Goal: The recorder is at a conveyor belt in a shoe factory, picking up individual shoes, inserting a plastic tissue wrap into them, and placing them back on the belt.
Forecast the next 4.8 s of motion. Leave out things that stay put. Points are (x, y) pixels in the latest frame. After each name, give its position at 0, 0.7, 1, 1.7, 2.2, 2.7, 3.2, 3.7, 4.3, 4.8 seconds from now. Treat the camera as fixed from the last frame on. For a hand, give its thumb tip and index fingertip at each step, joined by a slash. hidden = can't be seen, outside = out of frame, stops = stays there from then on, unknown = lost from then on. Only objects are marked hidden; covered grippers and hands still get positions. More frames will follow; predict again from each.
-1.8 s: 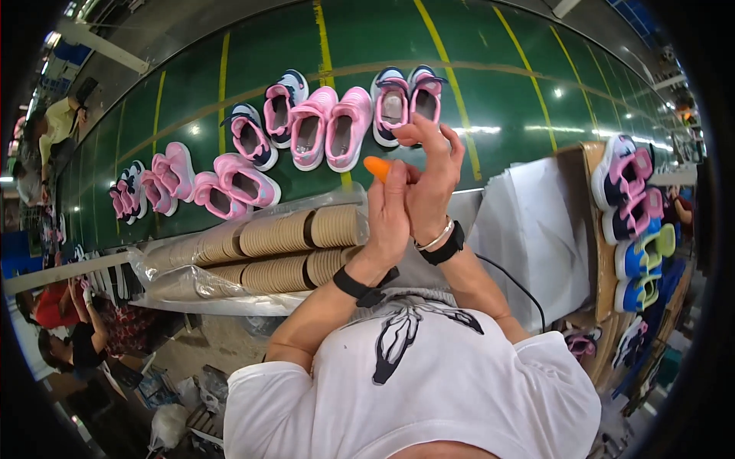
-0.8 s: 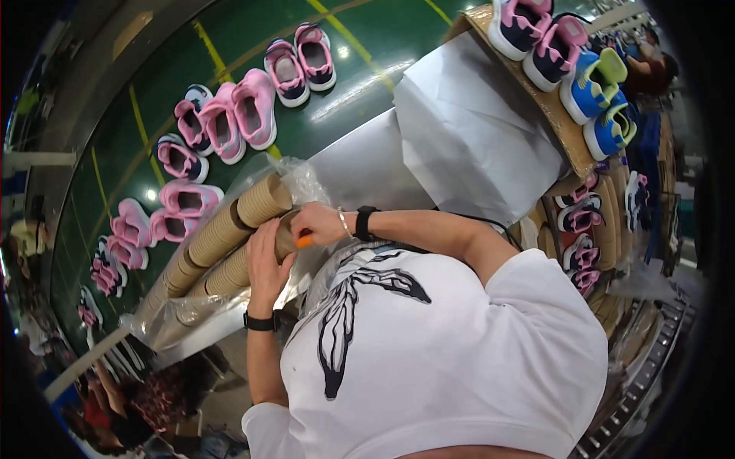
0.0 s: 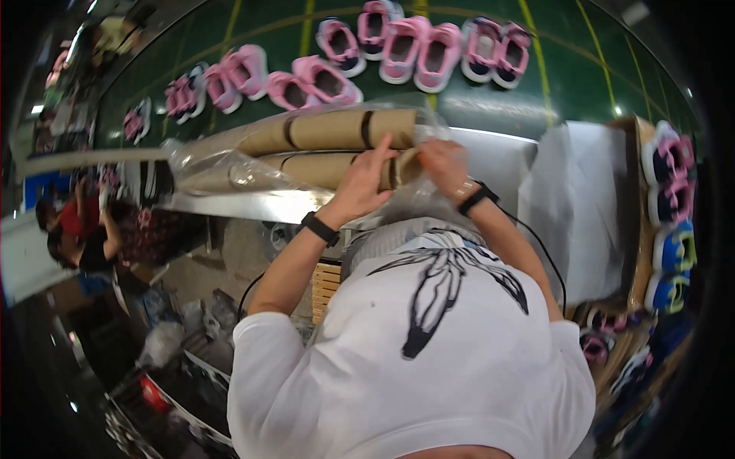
navy and pink sneaker: (512, 55) (512, 55) (512, 55) (512, 55) (512, 55) (512, 55) (530, 58) (527, 59) (543, 44) (543, 44)
brown cardboard shoe insert: (407, 168) (489, 217) (549, 182) (484, 191) (508, 133) (528, 67) (538, 74) (528, 74) hidden hidden
white tissue sheet: hidden (576, 201) (589, 180) (564, 118) (517, 108) (534, 64) (540, 72) (528, 72) (545, 45) (545, 45)
brown cardboard shoe insert: hidden hidden hidden hidden hidden hidden hidden hidden (372, 126) (420, 222)
left hand: (390, 191)/(383, 131) (488, 223)/(498, 208) (552, 194)/(550, 183) (507, 190)/(523, 176) (528, 113)/(537, 94) (516, 52)/(526, 52) (528, 46)/(527, 35) (530, 48)/(530, 42) (368, 143)/(377, 103) (399, 214)/(410, 201)
right hand: (425, 155)/(425, 148) (605, 220)/(609, 216) (595, 199)/(598, 200) (564, 97)/(593, 59) (540, 106)/(558, 102) (521, 92)/(552, 71) (541, 82)/(558, 81) (536, 70)/(545, 65) (394, 139)/(390, 134) (549, 174)/(557, 157)

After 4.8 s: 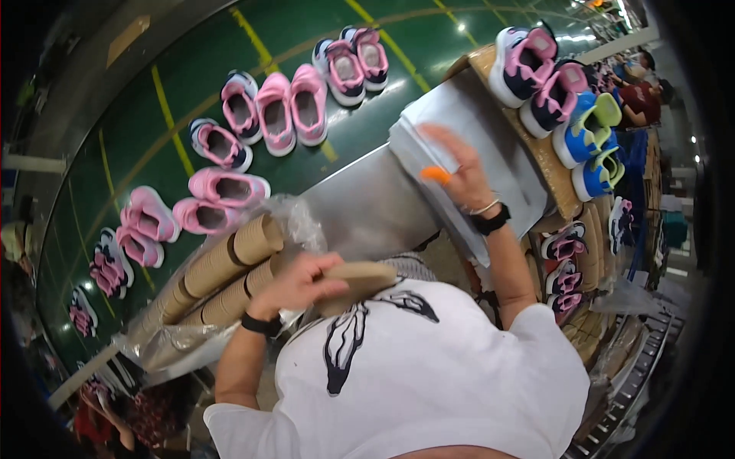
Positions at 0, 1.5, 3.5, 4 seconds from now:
brown cardboard shoe insert: (356, 282) (301, 126) hidden hidden
white tissue sheet: hidden (301, 127) (300, 108) hidden
white tissue sheet: hidden hidden (456, 165) (350, 206)
left hand: (338, 288)/(338, 271) (319, 148)/(305, 123) (315, 334)/(312, 308) (348, 202)/(350, 182)
right hand: (431, 169)/(430, 152) (316, 153)/(331, 106) (430, 168)/(432, 139) (336, 187)/(310, 118)

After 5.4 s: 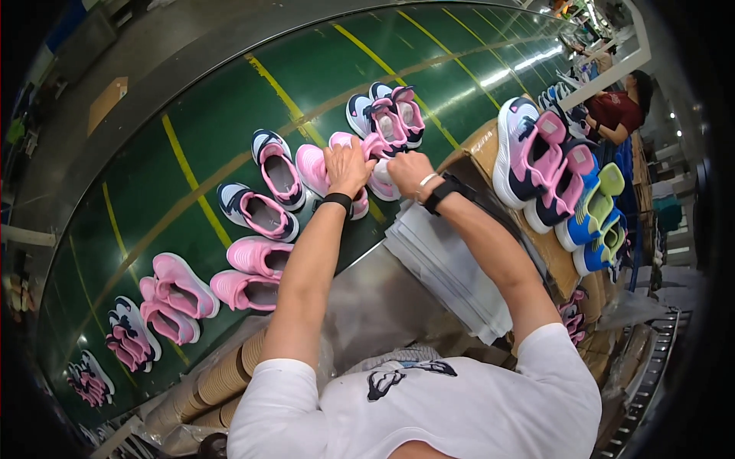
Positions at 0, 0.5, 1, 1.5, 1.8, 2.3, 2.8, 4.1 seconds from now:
pink sneaker: (367, 158) (361, 158) (359, 151) (373, 139) stops
navy and pink sneaker: (257, 211) (257, 211) (257, 211) (257, 211) (257, 211) (257, 211) (224, 273) (228, 336)
navy and pink sneaker: (278, 169) (278, 169) (278, 169) (278, 169) (278, 169) (278, 169) (231, 224) (229, 244)
pink sneaker: (246, 291) (246, 291) (246, 291) (246, 291) (246, 291) (170, 294) stops
pink sneaker: (260, 257) (260, 257) (260, 257) (260, 257) (263, 256) (196, 266) (185, 268) (185, 268)
pink sneaker: (168, 312) (168, 312) (168, 312) (168, 312) (168, 312) (134, 317) (128, 329) (128, 329)
pink sneaker: (185, 286) (185, 286) (185, 286) (185, 286) (179, 283) (149, 301) (139, 316) (139, 316)
brown cardboard shoe insert: (385, 178) (370, 166) hidden hidden hidden hidden hidden hidden
white tissue sheet: (385, 178) (373, 167) hidden hidden hidden hidden hidden hidden
left hand: (370, 151)/(355, 139) (352, 158)/(345, 150) (357, 154)/(352, 147) (220, 259)/(215, 244) (206, 306)/(205, 296) (163, 339)/(162, 328) (266, 375)/(248, 347) (277, 408)/(274, 393)
right hand: (398, 174)/(400, 174) (381, 161)/(371, 133) (371, 157)/(371, 147) (314, 249)/(291, 227) (282, 258)/(269, 235) (211, 279)/(208, 267) (258, 259)/(254, 244) (408, 285)/(408, 271)

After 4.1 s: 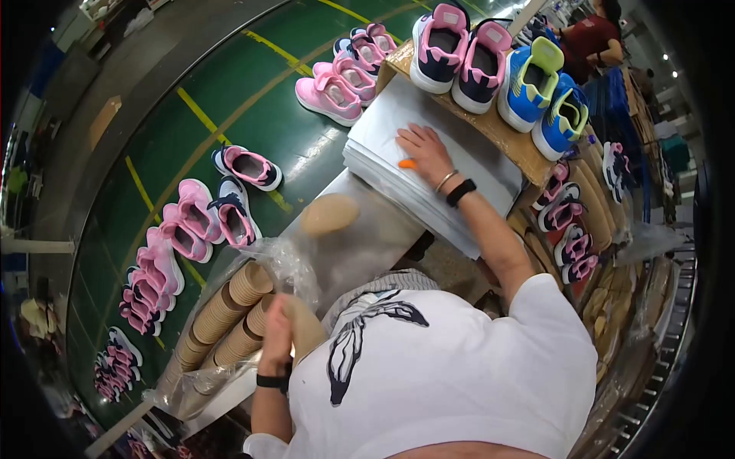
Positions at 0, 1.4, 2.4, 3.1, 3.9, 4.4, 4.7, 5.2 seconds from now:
navy and pink sneaker: (235, 212) (235, 212) (235, 212) (235, 212) (232, 189) (230, 186) (229, 171) (218, 172)
brown cardboard shoe insert: (303, 327) (233, 188) (241, 181) (233, 187) (236, 189) (241, 194) hidden hidden
white tissue sheet: (442, 161) (272, 174) (258, 177) (226, 189) (228, 188) (231, 193) (227, 190) (219, 183)
brown cardboard shoe insert: (328, 215) (328, 215) (328, 215) (328, 215) (328, 215) (328, 215) (328, 215) (308, 157)
left hand: (281, 306)/(278, 291) (230, 213)/(221, 200) (270, 191)/(257, 165) (220, 194)/(217, 183) (232, 188)/(227, 183) (228, 182)/(224, 174) (238, 183)/(235, 175) (317, 174)/(299, 177)
right hand: (388, 173)/(385, 160) (323, 103)/(259, 118) (255, 218)/(269, 162) (256, 226)/(262, 180) (244, 195)/(244, 178) (253, 223)/(246, 202) (253, 224)/(243, 206) (397, 160)/(392, 148)

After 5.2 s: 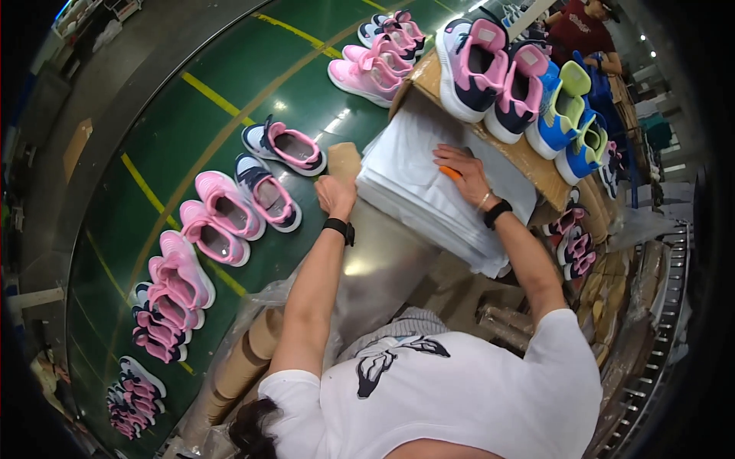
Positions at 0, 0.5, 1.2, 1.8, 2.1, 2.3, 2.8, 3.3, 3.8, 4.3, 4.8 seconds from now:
pink sneaker: (214, 233) (214, 233) (214, 233) (214, 233) (214, 233) (214, 233) (214, 233) (214, 233) (214, 233) (204, 218) (199, 222)
brown cardboard shoe insert: (343, 163) (344, 123) (305, 97) (335, 175) (366, 253) (393, 322) (317, 302) (249, 277) (251, 233) (230, 217) hidden
white tissue sheet: (442, 178) (428, 160) (447, 184) (350, 197) (310, 226) (310, 218) (295, 315) (239, 299) (236, 247) (215, 223) (151, 279)
left hand: (352, 181)/(331, 184) (338, 179)/(328, 170) (314, 117)/(310, 112) (314, 171)/(316, 165) (278, 228)/(283, 227) (390, 327)/(396, 297) (279, 260)/(278, 240) (247, 293)/(226, 271) (198, 232)/(194, 227) (210, 211)/(203, 204) (209, 210)/(203, 203)
right hand: (442, 170)/(437, 159) (447, 146)/(439, 139) (439, 175)/(436, 158) (361, 208)/(355, 164) (317, 209)/(309, 145) (333, 174)/(362, 103) (312, 342)/(334, 268) (266, 321)/(259, 268) (255, 250)/(256, 223) (240, 243)/(229, 225) (248, 199)/(240, 183)

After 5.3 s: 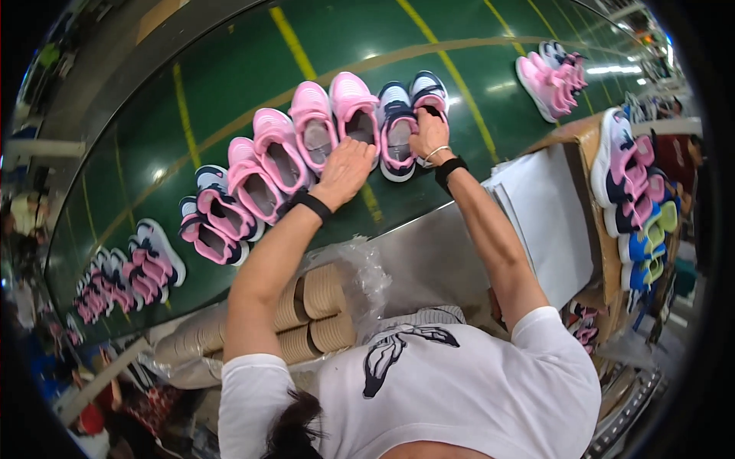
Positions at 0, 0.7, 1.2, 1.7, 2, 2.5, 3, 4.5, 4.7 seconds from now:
navy and pink sneaker: (396, 130) (343, 173) stops
navy and pink sneaker: (430, 106) (378, 143) stops
pink sneaker: (355, 115) (292, 158) stops
brown cardboard shoe insert: hidden (335, 328) (405, 363) (421, 339) (432, 320) (454, 279) (422, 174) hidden hidden
white tissue sheet: hidden hidden (548, 271) (483, 262) (452, 339) (458, 277) (426, 182) (383, 145) (383, 145)
brown cardboard shoe insert: hidden hidden hidden hidden hidden hidden hidden (294, 345) (323, 378)
left hand: (365, 163)/(367, 158) (339, 345)/(328, 321) (392, 380)/(392, 349) (441, 266)/(441, 247) (464, 297)/(476, 263) (454, 260)/(446, 218) (358, 139)/(356, 118) (302, 358)/(276, 339) (329, 382)/(291, 346)
right hand: (415, 132)/(417, 119) (350, 331)/(351, 326) (480, 291)/(481, 279) (451, 256)/(467, 225) (431, 268)/(482, 231) (453, 254)/(475, 241) (422, 202)/(447, 171) (305, 353)/(305, 345) (361, 390)/(359, 379)

